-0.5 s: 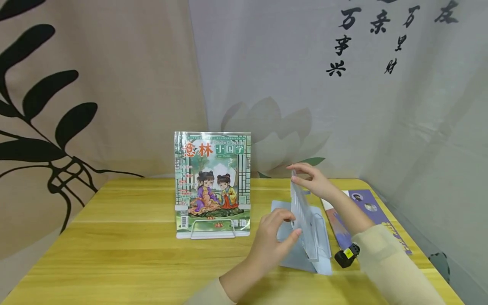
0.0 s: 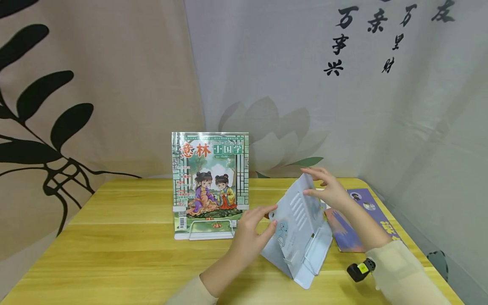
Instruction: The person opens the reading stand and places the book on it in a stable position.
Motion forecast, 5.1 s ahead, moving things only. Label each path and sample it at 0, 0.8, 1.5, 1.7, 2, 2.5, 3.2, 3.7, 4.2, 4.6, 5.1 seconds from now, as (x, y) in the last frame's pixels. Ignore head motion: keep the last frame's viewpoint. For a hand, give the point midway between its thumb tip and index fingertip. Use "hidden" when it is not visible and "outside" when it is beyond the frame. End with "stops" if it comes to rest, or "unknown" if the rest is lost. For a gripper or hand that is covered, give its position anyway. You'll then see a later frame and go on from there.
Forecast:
light blue folding reading stand: (299, 227) (296, 222) (289, 200) stops
left hand: (273, 215) (264, 193) (261, 172) (261, 170) (260, 173) (268, 199) (316, 233) (332, 235) stops
right hand: (298, 180) (310, 185) (306, 172) (305, 170) (306, 171) (326, 193) (368, 211) (379, 220) (377, 223) stops

